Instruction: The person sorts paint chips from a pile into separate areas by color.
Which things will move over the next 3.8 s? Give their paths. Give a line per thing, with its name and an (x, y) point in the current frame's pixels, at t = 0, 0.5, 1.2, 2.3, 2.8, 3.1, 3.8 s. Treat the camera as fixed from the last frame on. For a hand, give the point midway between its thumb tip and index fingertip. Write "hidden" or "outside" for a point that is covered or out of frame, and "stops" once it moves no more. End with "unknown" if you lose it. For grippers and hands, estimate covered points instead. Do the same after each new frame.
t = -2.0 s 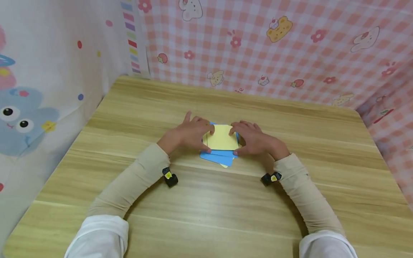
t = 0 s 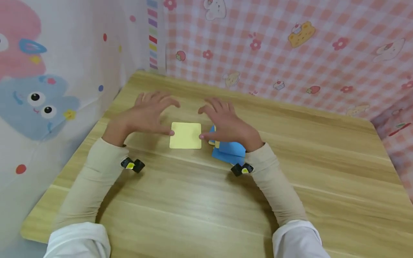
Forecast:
blue square paint chip: (233, 145) (233, 145) (236, 142) (243, 131) (285, 139) (282, 146) (275, 155)
left hand: (177, 122) (204, 112) (227, 140) (232, 135) (270, 143) (268, 149) (267, 144)
right hand: (199, 127) (229, 117) (243, 144) (252, 139) (290, 148) (287, 154) (286, 151)

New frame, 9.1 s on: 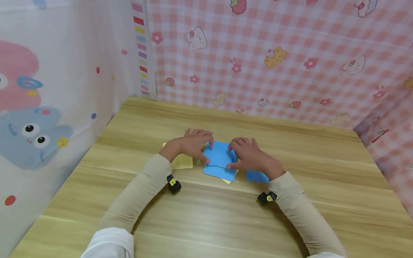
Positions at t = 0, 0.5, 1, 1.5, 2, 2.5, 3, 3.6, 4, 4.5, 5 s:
blue square paint chip: (219, 154) (219, 154) (222, 143) (262, 149) (262, 167) stops
blue square paint chip: (225, 157) (225, 157) (225, 157) (225, 157) (225, 157) (225, 157) (225, 157) (221, 154) (222, 153) (225, 140) (244, 139)
left hand: (209, 154) (210, 156) (211, 146) (247, 152) (251, 168) (255, 151) (210, 132) (214, 155) (213, 157) (215, 147) (233, 145)
right hand: (226, 157) (224, 158) (230, 150) (268, 156) (267, 171) (274, 159) (245, 143) (227, 156) (226, 158) (231, 148) (250, 148)

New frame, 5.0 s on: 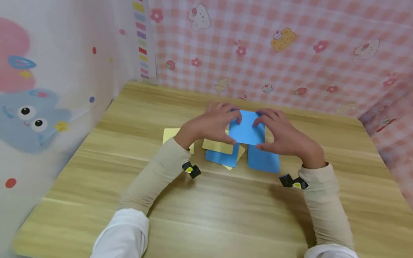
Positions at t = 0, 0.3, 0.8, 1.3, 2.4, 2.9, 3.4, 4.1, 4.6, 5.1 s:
blue square paint chip: (247, 128) (273, 132) (270, 155) (261, 157) stops
yellow square paint chip: (218, 143) (218, 143) (218, 143) (218, 143) (218, 143) (221, 140) (227, 125) (177, 131) (175, 140) (176, 140)
left hand: (235, 134) (258, 137) (256, 157) (258, 151) (214, 131) (214, 144) (218, 132) (172, 136) (173, 144) (183, 125)
right hand: (253, 137) (275, 143) (270, 161) (273, 156) (230, 137) (225, 145) (233, 133) (185, 137) (183, 142) (200, 125)

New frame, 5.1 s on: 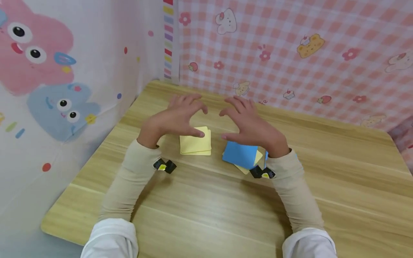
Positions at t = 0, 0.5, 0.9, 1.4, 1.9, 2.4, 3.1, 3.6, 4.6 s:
blue square paint chip: (240, 154) (240, 154) (240, 154) (240, 154) (250, 133) (288, 143) (284, 161) stops
yellow square paint chip: (246, 162) (246, 162) (246, 162) (246, 162) (246, 162) (246, 162) (246, 162) (246, 162) (245, 152)
left hand: (204, 125) (236, 142) (227, 153) (222, 153) (231, 138) (264, 148) (263, 160) (259, 133) (233, 156)
right hand: (220, 127) (256, 142) (249, 157) (254, 162) (263, 144) (298, 147) (292, 163) (304, 147) (242, 159)

